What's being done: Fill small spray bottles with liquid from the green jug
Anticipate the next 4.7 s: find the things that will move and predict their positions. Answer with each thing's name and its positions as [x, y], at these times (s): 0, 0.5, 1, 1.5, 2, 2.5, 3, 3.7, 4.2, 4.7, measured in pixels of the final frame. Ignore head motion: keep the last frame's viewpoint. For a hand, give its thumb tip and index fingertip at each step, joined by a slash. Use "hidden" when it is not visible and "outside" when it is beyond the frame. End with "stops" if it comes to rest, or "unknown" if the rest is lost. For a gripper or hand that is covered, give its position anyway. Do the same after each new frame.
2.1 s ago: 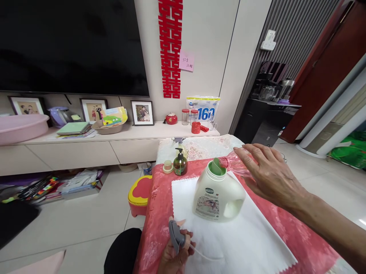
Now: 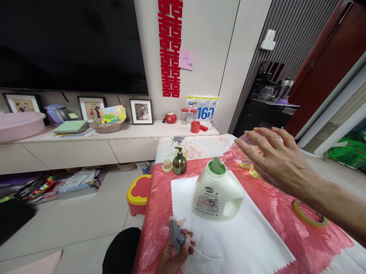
clear pink spray bottle: [242, 153] [244, 149] [248, 144] [246, 144] [273, 197] [252, 243] [235, 259] [229, 266] stops
grey spray head with pink collar: [178, 235] [178, 236] [178, 236] [178, 236] [178, 232] [171, 225] [189, 237] [190, 236] [188, 236] [192, 237]
left hand: [187, 246]/[184, 231] [187, 247]/[184, 232] [187, 247]/[184, 232] [187, 247]/[185, 231] [187, 241]/[184, 227] [181, 233]/[176, 221] [204, 250]/[197, 232] [205, 250]/[198, 232] [204, 248]/[196, 231] [207, 254]/[202, 235]
right hand: [257, 153]/[241, 142] [252, 151]/[238, 141] [245, 152]/[229, 147] [244, 155]/[227, 151] [266, 206]/[260, 173] [268, 255]/[246, 227] outside/[227, 235] outside/[226, 240] outside/[225, 240] outside/[227, 240]

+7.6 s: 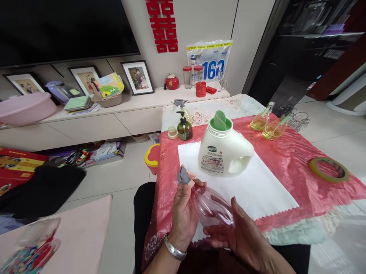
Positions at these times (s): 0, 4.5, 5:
clear pink spray bottle: [213, 209] [200, 118] [200, 118]
grey spray head with pink collar: [185, 177] [202, 104] [202, 104]
grey spray head with green collar: [288, 115] [286, 116] [298, 118]
right hand: [231, 197]/[211, 195] [277, 127]/[281, 126] [277, 129]/[277, 129]

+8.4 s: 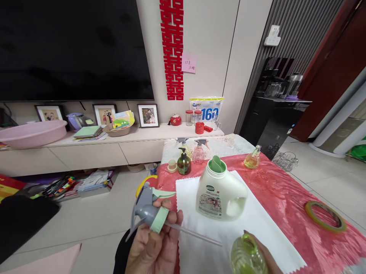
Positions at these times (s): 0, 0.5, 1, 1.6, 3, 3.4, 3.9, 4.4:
ribbed yellow spray bottle: hidden [263, 188] [242, 164] [241, 161] [242, 155] [241, 154] [241, 150] [244, 145]
grey spray head with green collar: [150, 212] [183, 228] stops
left hand: [156, 230]/[156, 205] [191, 236]/[185, 221] [189, 235]/[184, 221] [188, 236]/[183, 220] [187, 239]/[184, 223] [187, 238]/[184, 220] [187, 240]/[184, 220] [188, 238]/[184, 224]

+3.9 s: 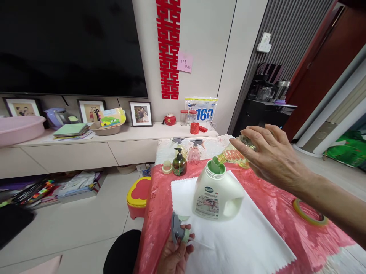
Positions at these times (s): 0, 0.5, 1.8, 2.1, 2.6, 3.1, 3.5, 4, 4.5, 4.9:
ribbed yellow spray bottle: [240, 151] [244, 146] [246, 246] [238, 248] [227, 256] outside outside [226, 273] [223, 261] [219, 257]
grey spray head with green collar: [179, 230] [179, 230] [172, 224] [176, 225] [191, 234] [196, 236] [196, 234] [188, 228] [186, 228] [180, 226]
left hand: [185, 243]/[180, 223] [185, 242]/[181, 227] [178, 232]/[175, 223] [182, 234]/[179, 226] [202, 248]/[196, 229] [204, 259]/[200, 239] [204, 252]/[202, 240] [195, 240]/[194, 234] [195, 242]/[195, 230] [188, 237]/[189, 243]
right hand: [253, 151]/[234, 141] [248, 149]/[231, 145] [253, 255]/[241, 226] [243, 258]/[232, 227] outside/[223, 230] [242, 272]/[223, 252] [236, 260]/[222, 260] [242, 235]/[224, 238] [238, 237]/[224, 235] outside/[233, 229]

